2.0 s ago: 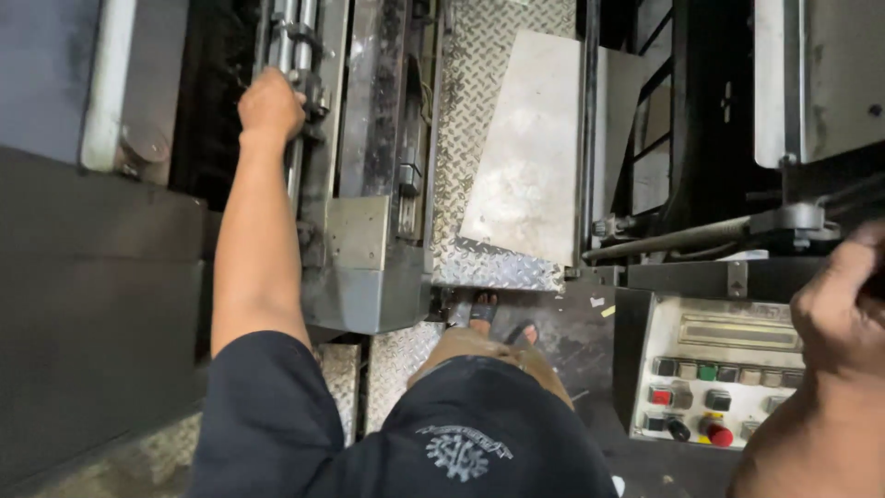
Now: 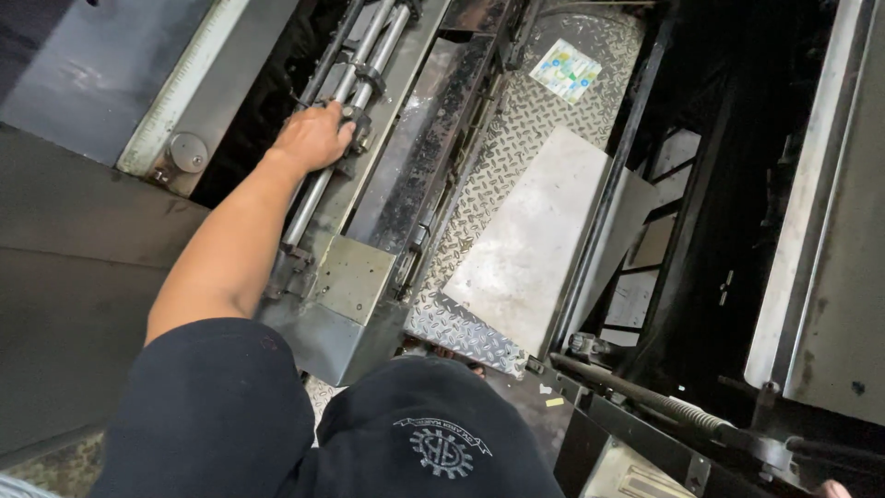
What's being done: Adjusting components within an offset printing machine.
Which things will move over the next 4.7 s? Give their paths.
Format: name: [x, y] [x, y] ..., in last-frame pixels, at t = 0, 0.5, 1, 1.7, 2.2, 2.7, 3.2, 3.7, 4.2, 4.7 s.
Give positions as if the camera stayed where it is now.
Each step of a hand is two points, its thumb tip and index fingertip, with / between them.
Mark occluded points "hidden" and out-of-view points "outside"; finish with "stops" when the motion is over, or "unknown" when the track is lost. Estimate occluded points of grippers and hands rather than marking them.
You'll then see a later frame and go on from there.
left hand: [351, 126]/[333, 117] [349, 126]/[329, 121] [325, 124]/[326, 115] [322, 129]/[320, 110] [330, 123]/[327, 108] [323, 121]/[318, 110] [323, 126]/[333, 126] [342, 136]/[335, 122] [334, 136]/[321, 111] [350, 123]/[343, 113]

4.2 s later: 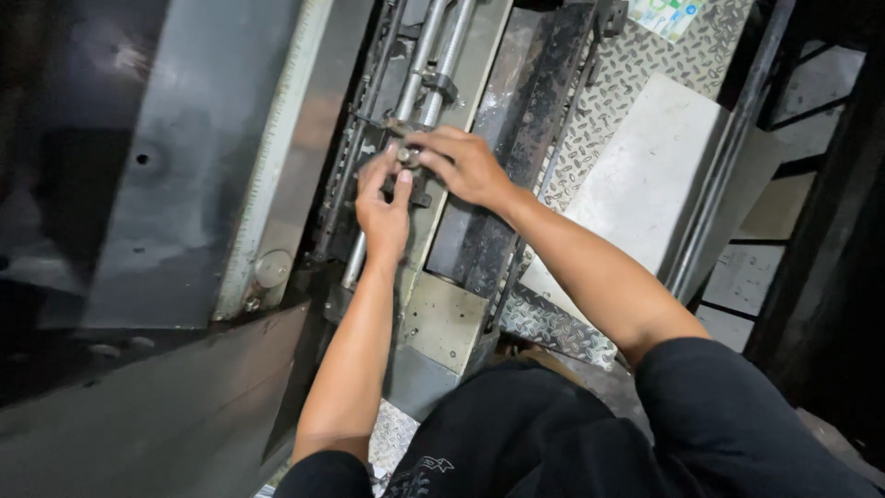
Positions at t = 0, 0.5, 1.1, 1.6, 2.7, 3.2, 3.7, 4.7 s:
left hand: [409, 176]/[392, 149] [425, 156]/[415, 146] [430, 163]/[410, 137] [434, 163]/[404, 143] [428, 172]/[403, 150] [432, 171]/[404, 147] [426, 172]/[404, 146] [426, 156]/[398, 148]
right hand: [422, 161]/[412, 145] [501, 183]/[495, 151] [500, 189]/[493, 156] [497, 192]/[487, 167] [484, 193]/[473, 176] stops

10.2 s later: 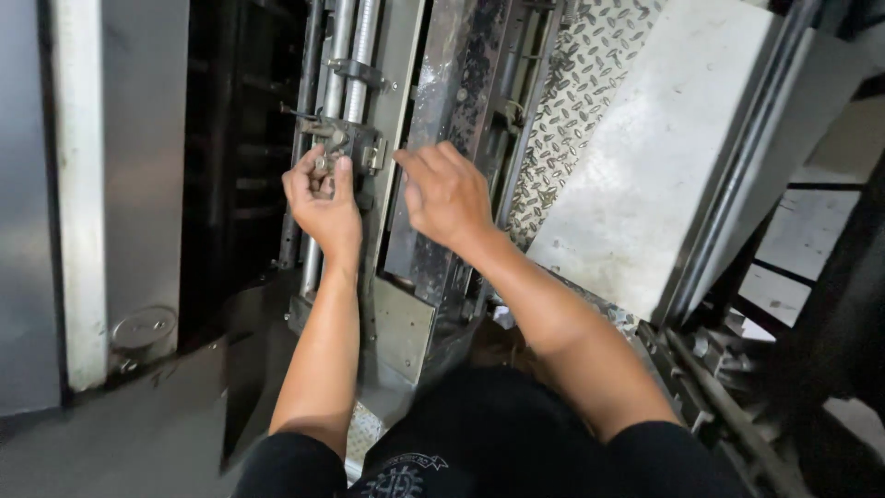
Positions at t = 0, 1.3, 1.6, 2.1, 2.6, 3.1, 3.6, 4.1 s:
left hand: [346, 163]/[318, 145] [319, 157]/[311, 152] [327, 158]/[303, 144] [326, 156]/[309, 139] [324, 154]/[314, 150] [326, 157]/[306, 144] [318, 164]/[308, 144] [327, 159]/[319, 151]
right hand: [414, 184]/[398, 155] [416, 159]/[403, 125] [415, 161]/[403, 132] [413, 174]/[391, 119] [414, 178]/[386, 122] [416, 179]/[389, 124] [410, 178]/[391, 129] [412, 180]/[393, 133]

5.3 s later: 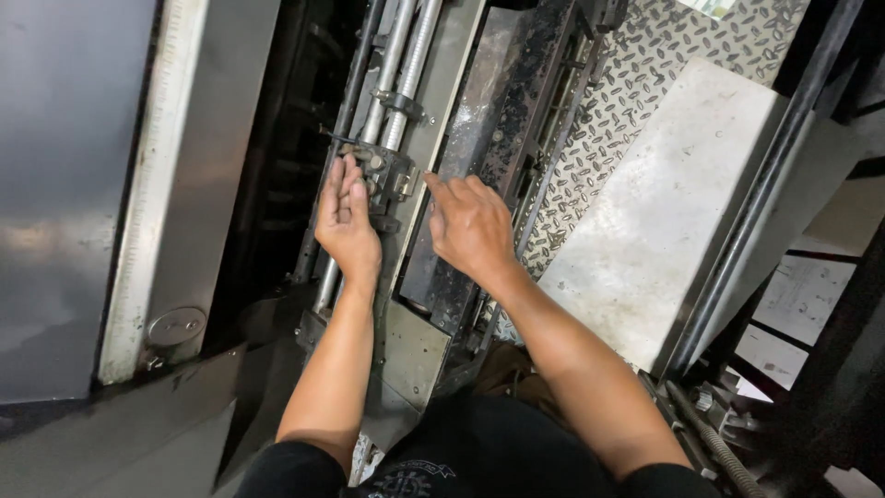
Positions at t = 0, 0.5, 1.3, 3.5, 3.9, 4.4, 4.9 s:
left hand: [353, 185]/[336, 162] [356, 185]/[339, 162] [366, 181]/[337, 168] outside outside outside outside
right hand: [440, 209]/[430, 173] [435, 210]/[426, 176] [434, 211]/[425, 179] outside outside outside outside

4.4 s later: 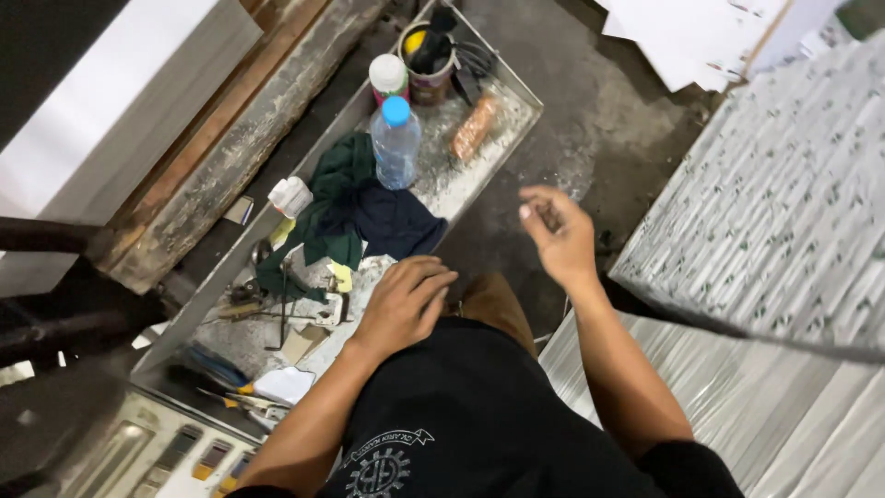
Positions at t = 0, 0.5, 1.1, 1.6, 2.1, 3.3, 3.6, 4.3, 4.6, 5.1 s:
black wrapped bundle: [433, 44] [433, 32] [493, 139] [468, 120] [417, 49] [426, 63] [426, 63] [426, 63] hidden hidden
metal coil spring: hidden hidden hidden hidden outside [501, 22] [504, 62] [436, 291] [359, 483] outside
left hand: [441, 291]/[450, 274] [520, 141]/[515, 121] [468, 124]/[466, 111] [470, 117]/[454, 109] [453, 70]/[437, 34] [489, 64]/[476, 54] [495, 85]/[485, 75] [440, 314]/[433, 303] outside/[367, 495] outside
right hand: [520, 212]/[521, 196] [445, 26]/outside [495, 78]/[484, 72] [433, 49]/[419, 47] outside outside [520, 38]/[507, 36] [439, 264]/[433, 265] [364, 479]/[353, 471] outside

